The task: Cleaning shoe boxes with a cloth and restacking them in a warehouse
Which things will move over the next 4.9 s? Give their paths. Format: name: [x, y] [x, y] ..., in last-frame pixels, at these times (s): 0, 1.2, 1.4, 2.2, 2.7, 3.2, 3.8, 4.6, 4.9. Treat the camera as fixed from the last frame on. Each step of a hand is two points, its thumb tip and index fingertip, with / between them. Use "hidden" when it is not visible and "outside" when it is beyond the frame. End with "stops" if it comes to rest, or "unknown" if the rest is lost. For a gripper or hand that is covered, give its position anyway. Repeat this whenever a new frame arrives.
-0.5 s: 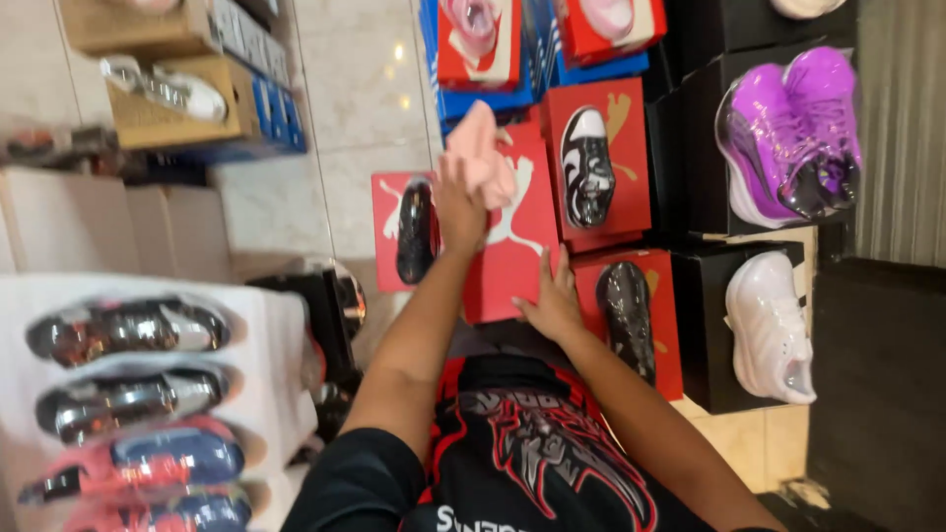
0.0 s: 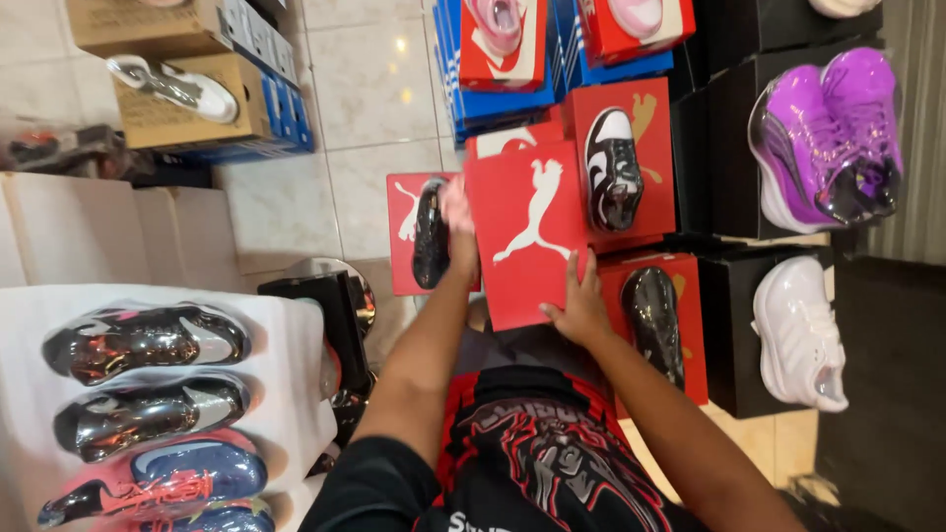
pink cloth: [455, 204] [483, 141] [435, 159] [543, 153] [603, 247] [589, 282] [476, 299] [420, 208] [432, 194]
red Puma shoe box with white logo: [531, 231] [490, 242] [491, 242] [507, 229] [546, 177] [553, 183] [569, 171] [485, 170] [472, 197]
left hand: [464, 205]/[468, 207] [469, 274]/[435, 235] [466, 274]/[433, 237] [482, 255]/[450, 212] [519, 216]/[489, 173] [521, 213]/[499, 166] [531, 205]/[504, 157] [416, 199]/[414, 177] [429, 201]/[426, 181]
right hand: [540, 305]/[573, 250] [486, 171]/[490, 147] [435, 174]/[446, 170] [539, 156]/[555, 145] [577, 263]/[624, 257] [572, 284]/[600, 290] [498, 304]/[493, 298] [432, 231]/[474, 169] [550, 245]/[567, 189]

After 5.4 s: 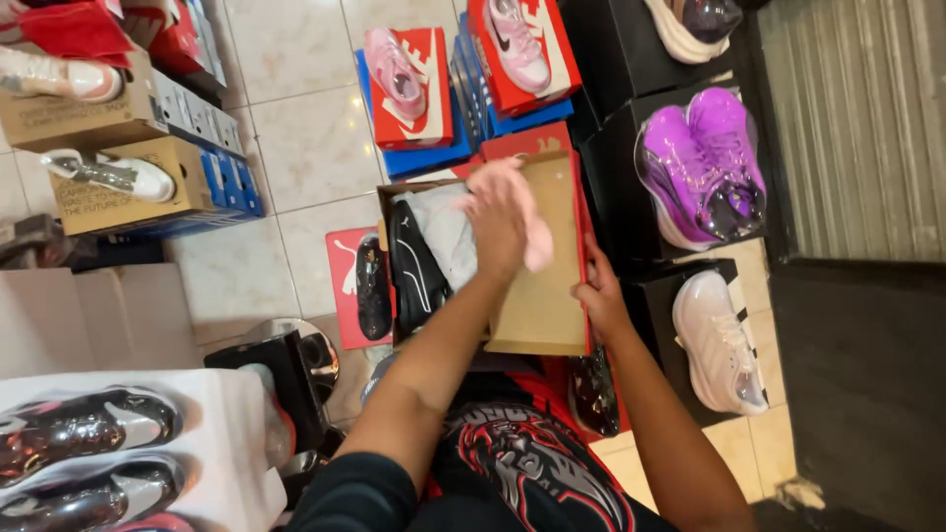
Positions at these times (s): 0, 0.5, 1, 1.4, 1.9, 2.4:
pink cloth: [513, 204] [519, 208] [465, 319] [359, 382] [385, 347] [433, 283]
red Puma shoe box with white logo: [480, 259] [485, 244] [479, 261] [434, 278] [433, 279] [520, 310]
left hand: [521, 213]/[516, 190] [532, 236]/[523, 203] [464, 328]/[479, 305] [368, 347]/[365, 345] [397, 307]/[390, 297] [468, 261]/[457, 226]
right hand: [572, 291]/[588, 238] [579, 284]/[593, 229] [557, 293]/[580, 238] [435, 360]/[424, 322] [454, 350]/[441, 328] [555, 367]/[552, 375]

